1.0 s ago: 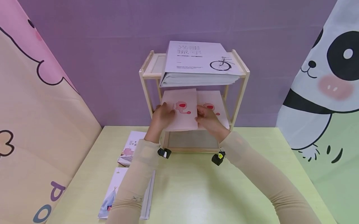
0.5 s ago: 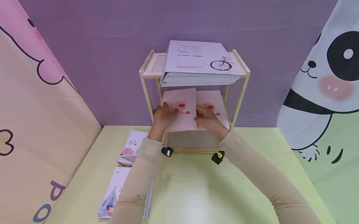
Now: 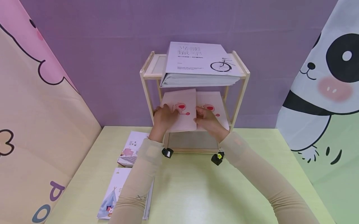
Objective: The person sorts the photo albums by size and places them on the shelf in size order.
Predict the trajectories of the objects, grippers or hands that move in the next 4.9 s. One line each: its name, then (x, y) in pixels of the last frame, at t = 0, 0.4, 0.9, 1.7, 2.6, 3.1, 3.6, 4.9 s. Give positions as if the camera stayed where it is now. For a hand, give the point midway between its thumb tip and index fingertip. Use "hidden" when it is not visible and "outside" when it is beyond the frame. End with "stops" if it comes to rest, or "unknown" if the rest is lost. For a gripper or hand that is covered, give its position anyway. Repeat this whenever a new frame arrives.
left hand: (167, 110) (167, 111) (168, 113) (169, 117) (166, 122) (161, 127) (155, 133) (140, 152)
right hand: (189, 113) (188, 113) (188, 114) (193, 118) (194, 135) (191, 145) (189, 152) (174, 168)

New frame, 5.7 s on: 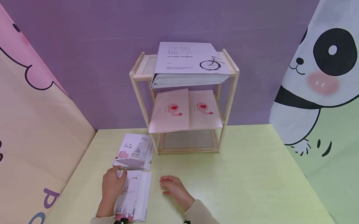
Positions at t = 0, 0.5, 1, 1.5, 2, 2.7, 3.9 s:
left hand: (119, 167) (113, 173) (111, 174) (110, 178) (108, 178) (107, 178) (112, 177)
right hand: (157, 179) (153, 185) (148, 187) (146, 189) (147, 188) (148, 189) (149, 191)

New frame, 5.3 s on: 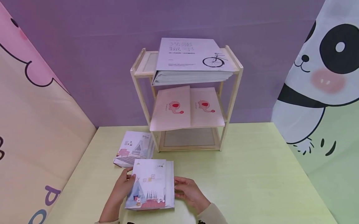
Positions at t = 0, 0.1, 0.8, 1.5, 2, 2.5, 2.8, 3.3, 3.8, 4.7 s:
small album with blue tent cover: (151, 184) (153, 182) (164, 175) (172, 169) (177, 162) (179, 155) (180, 151) (181, 145) (182, 141) (181, 139)
left hand: (131, 170) (133, 169) (142, 165) (149, 162) (155, 155) (158, 149) (160, 145) (163, 139) (162, 134) (162, 130)
right hand: (168, 181) (170, 180) (180, 175) (187, 170) (190, 165) (191, 159) (192, 155) (193, 149) (192, 145) (191, 139)

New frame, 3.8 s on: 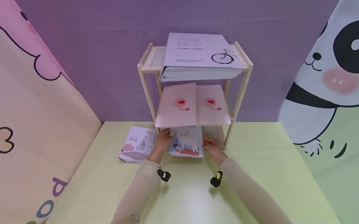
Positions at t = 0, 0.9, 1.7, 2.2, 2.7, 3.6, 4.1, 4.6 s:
right hand: (196, 142) (195, 136) (191, 136) (189, 134) (188, 135) (186, 135) stops

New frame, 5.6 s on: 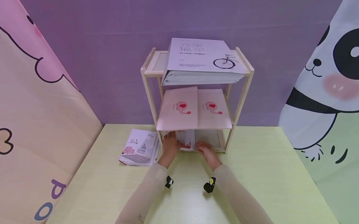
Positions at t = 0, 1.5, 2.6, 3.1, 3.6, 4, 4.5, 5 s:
left hand: (171, 135) (161, 149) (143, 151) (136, 148) (131, 147) (128, 147) stops
right hand: (193, 143) (187, 155) (177, 161) (171, 159) (169, 157) (165, 157) (157, 158) (153, 159)

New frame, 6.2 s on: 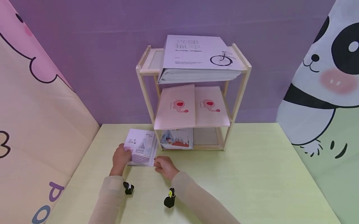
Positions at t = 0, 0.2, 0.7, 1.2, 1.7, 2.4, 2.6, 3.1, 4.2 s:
small album with gray tower cover: (139, 147) (139, 147) (140, 149) (140, 150) (139, 152) (138, 156) (137, 157) (138, 162) (139, 168)
left hand: (123, 146) (123, 147) (124, 148) (125, 150) (123, 152) (121, 156) (121, 156) (121, 160) (123, 168)
right hand: (150, 160) (151, 161) (151, 162) (149, 164) (148, 164) (147, 167) (147, 168) (146, 173) (149, 180)

